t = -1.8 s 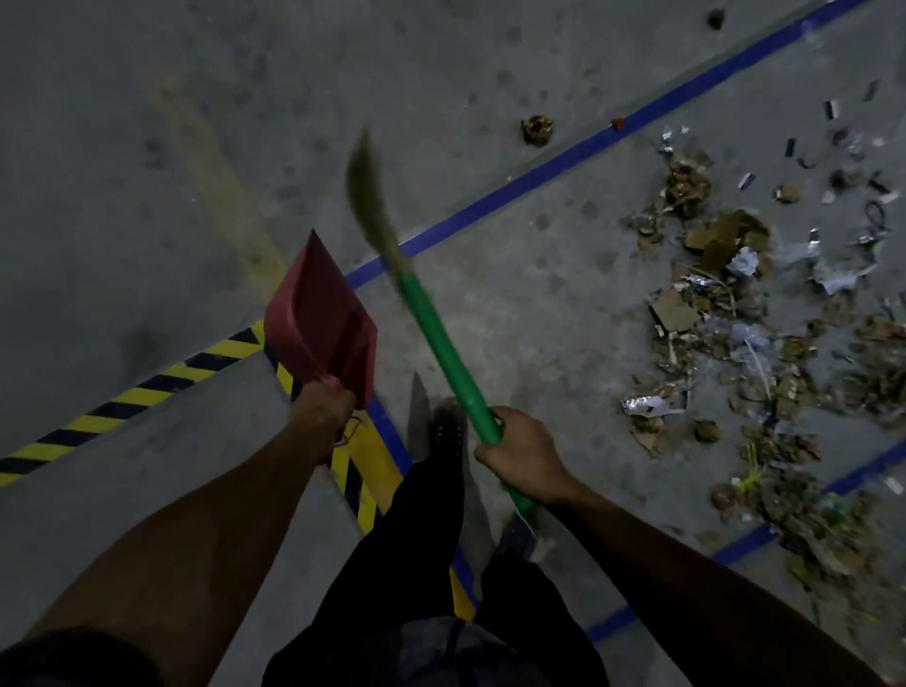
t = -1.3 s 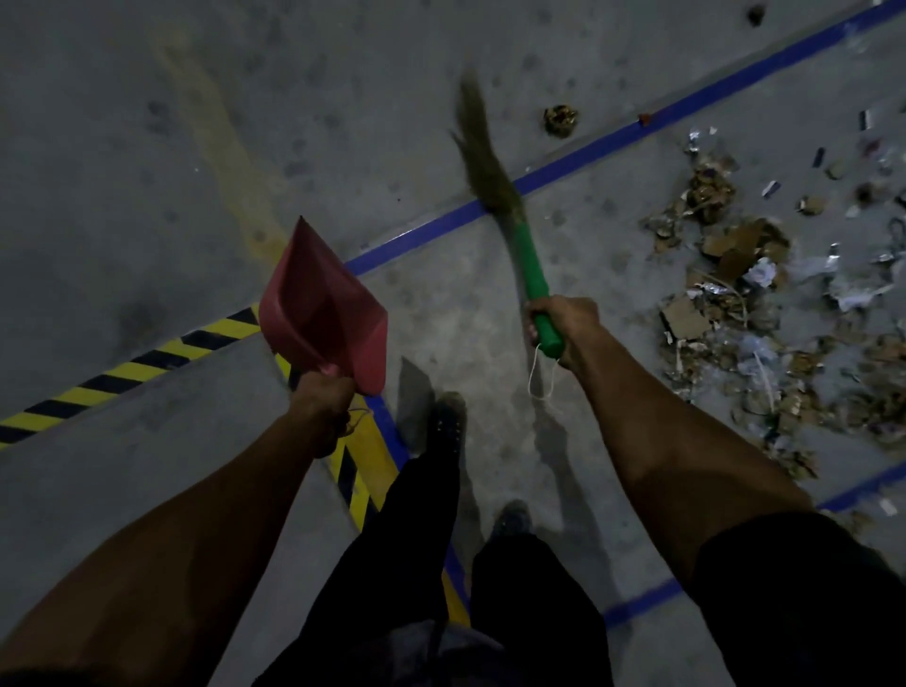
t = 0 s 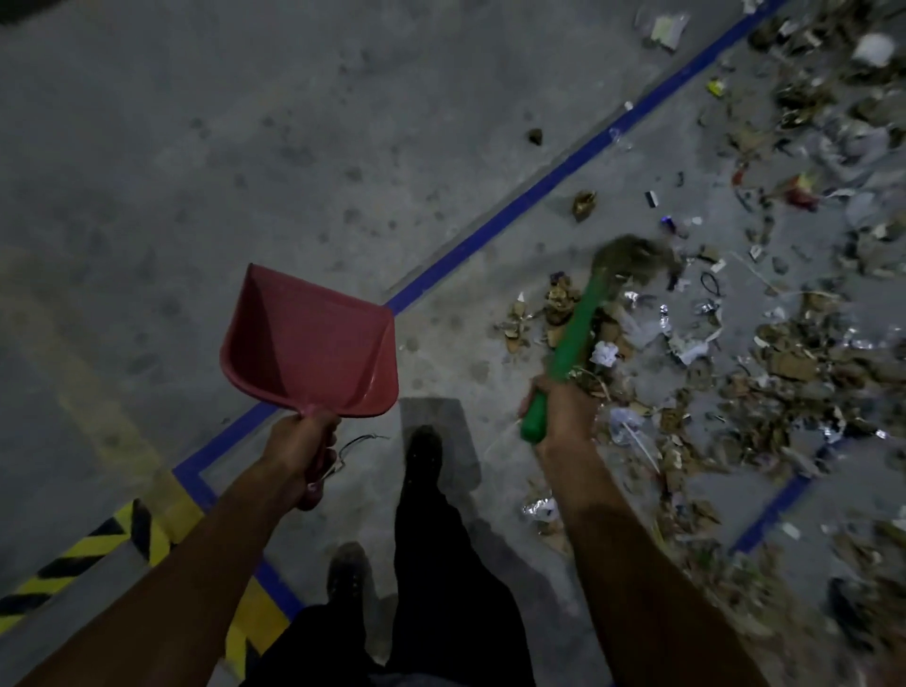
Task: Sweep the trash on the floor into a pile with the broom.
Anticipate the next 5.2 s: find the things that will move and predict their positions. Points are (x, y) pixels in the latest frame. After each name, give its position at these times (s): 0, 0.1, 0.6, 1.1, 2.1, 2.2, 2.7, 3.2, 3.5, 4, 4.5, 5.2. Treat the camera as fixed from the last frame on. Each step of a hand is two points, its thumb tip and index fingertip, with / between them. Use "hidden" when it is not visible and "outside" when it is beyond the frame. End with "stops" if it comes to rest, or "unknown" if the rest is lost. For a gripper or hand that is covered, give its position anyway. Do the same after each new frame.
red dustpan: (311, 348) (313, 351) (338, 364) (329, 407) (436, 554) (459, 571) (560, 611) (562, 636) (547, 684) outside outside (669, 671)
broom with green handle: (583, 319) (535, 316) (598, 362) (518, 464) (570, 601) (589, 620) (741, 543) (705, 680) (758, 667) outside outside (867, 670)
pile of cardboard, paper and plastic scraps: (736, 361) (748, 365) (771, 390) (731, 494) (848, 675) (863, 671) (884, 573) outside outside outside outside outside
crumpled brown paper ball: (583, 205) (581, 205) (570, 202) (562, 207) stops
left hand: (335, 419)/(333, 428) (335, 422)/(334, 431) (351, 428)/(349, 439) (332, 475)/(323, 485) (432, 615)/(420, 634) (456, 633)/(450, 653) (556, 667)/outside outside outside outside outside outside
right hand: (529, 386)/(538, 381) (492, 414)/(498, 406) (564, 430)/(576, 431) (496, 547)/(500, 552) outside outside (744, 621)/(742, 614) outside outside outside outside outside

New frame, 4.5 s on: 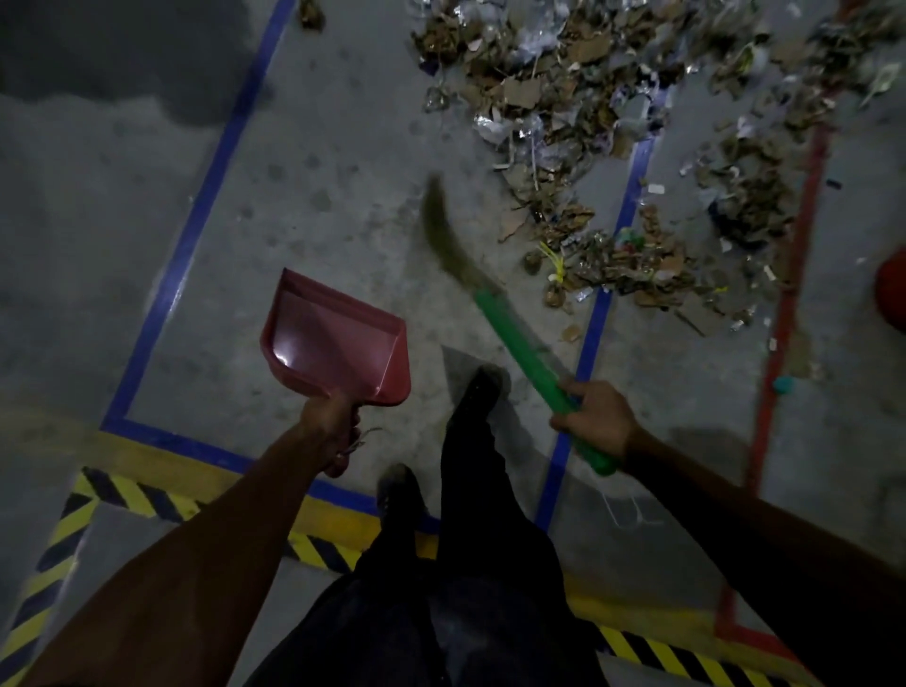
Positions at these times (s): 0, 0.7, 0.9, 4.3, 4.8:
red dustpan: (335, 343) (442, 204) (455, 150) hidden hidden
broom with green handle: (498, 314) (623, 140) (614, 145) (511, 230) (493, 310)
pile of cardboard, paper and plastic scraps: (587, 106) (643, 16) outside (568, 1) outside
left hand: (362, 399)/(355, 406) (455, 257)/(453, 263) (469, 205)/(466, 213) unknown
right hand: (556, 422)/(560, 385) (633, 216)/(641, 208) (626, 236)/(633, 223) (431, 251)/(430, 255) (401, 318)/(405, 316)

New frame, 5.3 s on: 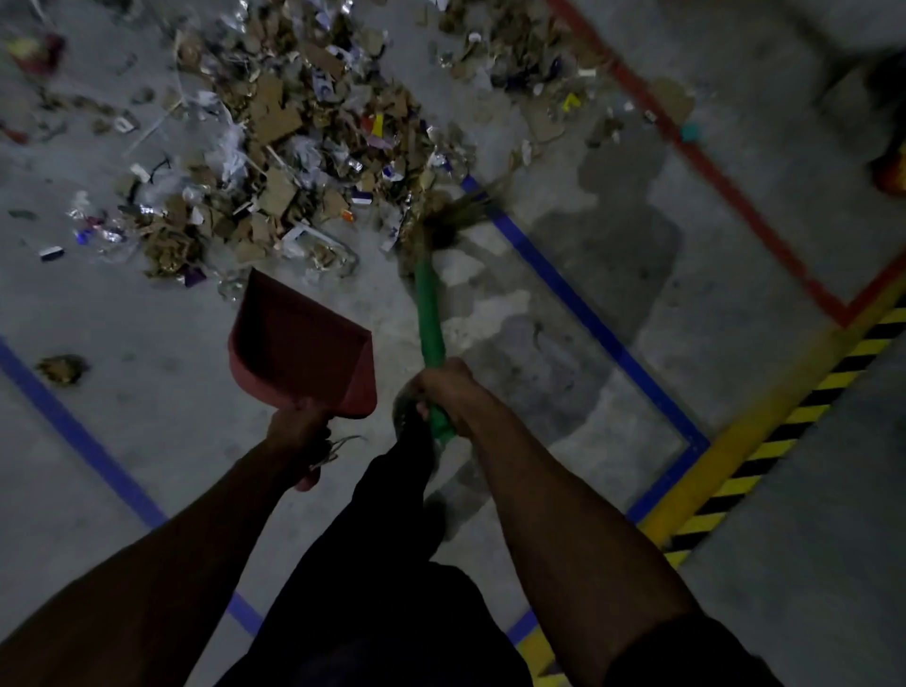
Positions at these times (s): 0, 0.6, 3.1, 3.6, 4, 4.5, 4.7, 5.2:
red dustpan: (302, 351) (335, 244) (589, 32) (570, 21) (533, 54) (524, 44) (508, 46) outside
broom with green handle: (428, 286) (510, 258) (702, 56) (705, 37) (566, 24) (641, 72) (579, 44) outside
pile of cardboard, paper and plastic scraps: (290, 156) (292, 41) outside outside outside outside outside outside
small teal cap: (689, 132) (689, 132) outside outside outside outside stops
left hand: (337, 409)/(328, 423) (353, 310)/(352, 328) (616, 76)/(616, 99) (605, 87)/(614, 81) (579, 101)/(585, 108) (573, 98)/(577, 102) (561, 97)/(558, 105) (517, 23)/(514, 24)
right hand: (415, 389)/(422, 381) (515, 344)/(518, 348) (727, 137)/(720, 144) (728, 124)/(725, 125) (618, 97)/(615, 102) (691, 158)/(693, 157) (627, 118)/(625, 129) (684, 20)/(681, 16)

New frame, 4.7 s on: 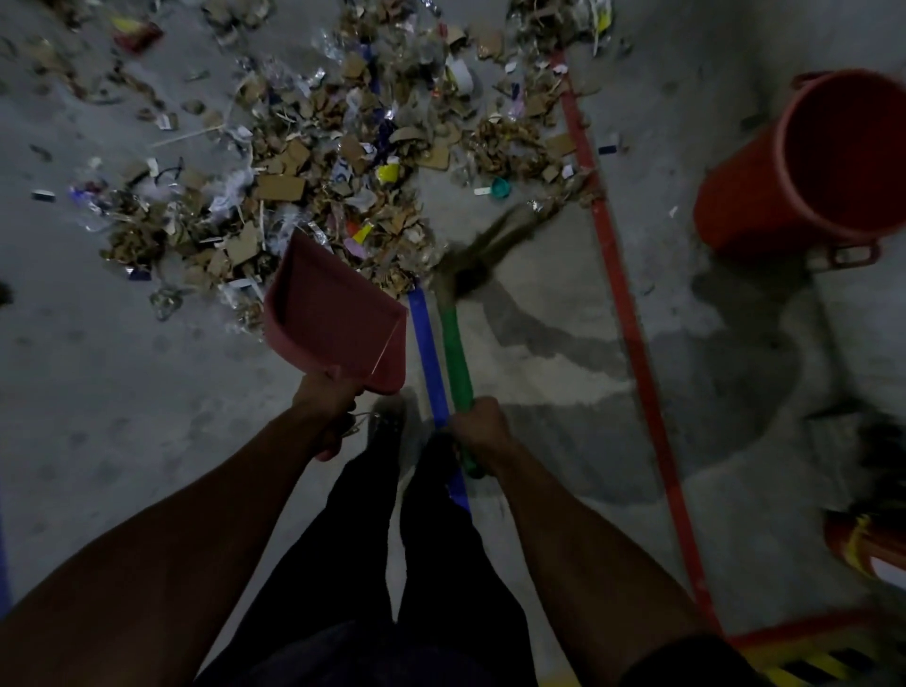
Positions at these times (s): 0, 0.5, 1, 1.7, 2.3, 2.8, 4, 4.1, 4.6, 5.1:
red dustpan: (334, 319) (343, 233) (360, 157) (492, 114) (567, 60) (581, 81) (545, 150) (535, 163) (474, 255) (463, 274)
broom with green handle: (450, 326) (539, 234) (504, 164) (644, 108) (764, 67) (805, 47) (696, 126) (715, 141) (608, 208) (665, 233)
pile of cardboard, paper and plastic scraps: (319, 177) (291, 89) (302, 43) outside outside outside (494, 5) (491, 16) (432, 86) (422, 94)
small teal cap: (500, 187) (500, 187) (475, 137) (458, 148) stops
left hand: (363, 386)/(358, 391) (365, 298)/(357, 299) (377, 221)/(365, 216) (511, 180)/(513, 173) (591, 127)/(595, 121) (606, 143)/(612, 139) (572, 214)/(576, 217) (562, 231)/(567, 231) (513, 311)/(511, 320) (509, 329)/(510, 337)
right hand: (444, 423)/(456, 422) (533, 372)/(534, 366) (519, 270)/(521, 264) (649, 188)/(649, 192) (718, 127)/(724, 123) (736, 132)/(746, 126) (718, 237)/(715, 235) (727, 260)/(722, 257) (607, 280)/(605, 277) (634, 304)/(644, 309)

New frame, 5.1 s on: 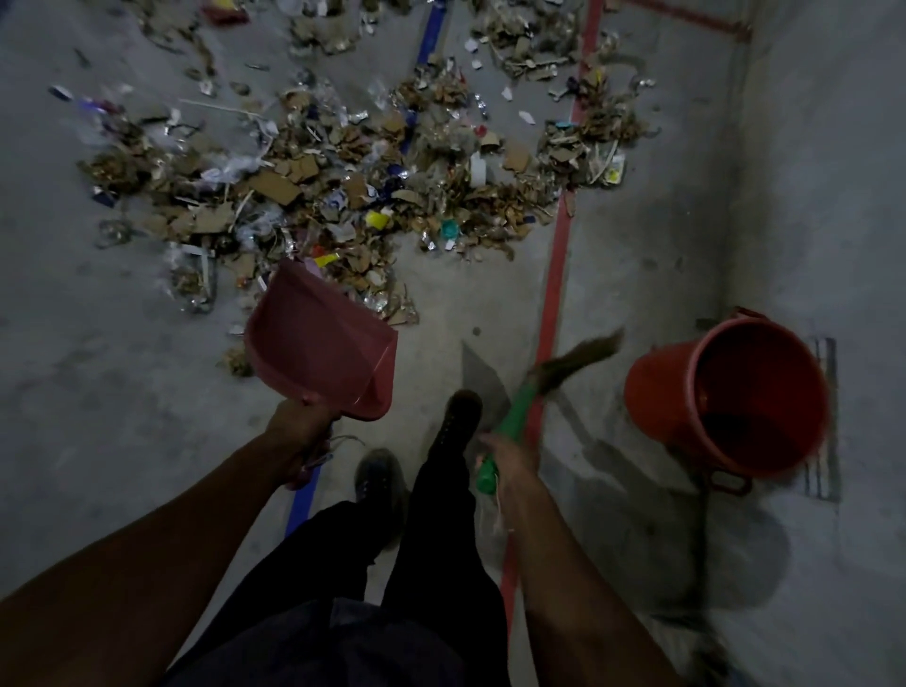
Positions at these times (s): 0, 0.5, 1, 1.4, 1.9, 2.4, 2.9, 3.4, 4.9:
red dustpan: (320, 346) (323, 352) (377, 346) (380, 354) (366, 377) (351, 500) (275, 629) (230, 523) (311, 541)
broom with green handle: (528, 392) (523, 319) (522, 256) (488, 191) (494, 216) (565, 288) (400, 452) (309, 365) (414, 310)
pile of cardboard, paper and plastic scraps: (340, 184) (344, 169) (410, 160) (408, 152) (396, 163) (423, 248) (386, 288) (315, 202) (411, 240)
small teal cap: (449, 228) (449, 228) (449, 228) (445, 219) (440, 206) stops
left hand: (340, 414)/(330, 422) (352, 412)/(343, 425) (417, 390)/(424, 402) (429, 396)/(437, 403) (420, 414)/(431, 423) (417, 523)/(417, 546) (367, 637)/(366, 657) (323, 523)/(323, 533) (389, 551)/(396, 565)
right hand: (477, 442)/(481, 452) (479, 400)/(480, 404) (480, 280)/(486, 293) (465, 242)/(464, 241) (514, 269)/(519, 266) (577, 365)/(584, 369) (525, 502)/(522, 494) (384, 391)/(390, 387) (466, 363)/(473, 363)

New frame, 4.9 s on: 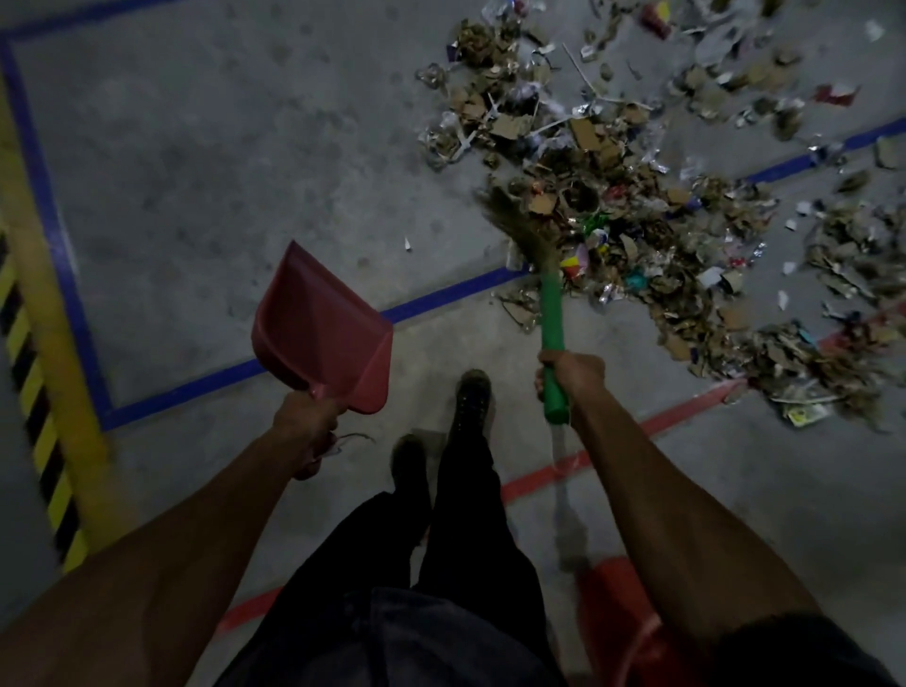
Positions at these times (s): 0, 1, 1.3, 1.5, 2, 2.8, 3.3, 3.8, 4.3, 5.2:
red dustpan: (321, 333) (366, 389) (412, 424) (440, 444) (435, 479) (224, 328) (182, 235) (241, 73) outside outside
broom with green handle: (551, 286) (535, 427) (639, 403) (610, 478) (696, 465) (368, 306) (343, 168) (423, 69) (422, 31) outside
pile of cardboard, paper and plastic scraps: (623, 212) (656, 288) (710, 329) (778, 374) (794, 379) (603, 204) (603, 204) (596, 167) (596, 145) (612, 129)
left hand: (348, 401)/(341, 414) (386, 456)/(383, 465) (436, 488)/(432, 502) (466, 509)/(460, 525) (467, 544)/(463, 561) (258, 391)/(247, 402) (221, 299)/(210, 305) (276, 133)/(268, 128) (287, 55)/(285, 52) (286, 5)/outside
right hand: (537, 361)/(542, 367) (556, 510)/(562, 521) (646, 479)/(653, 489) (633, 576)/(640, 587) (695, 558)/(708, 570) (401, 394)/(407, 396) (352, 287)/(350, 287) (421, 134)/(424, 136) (408, 93)/(410, 91) (428, 35)/(420, 25)

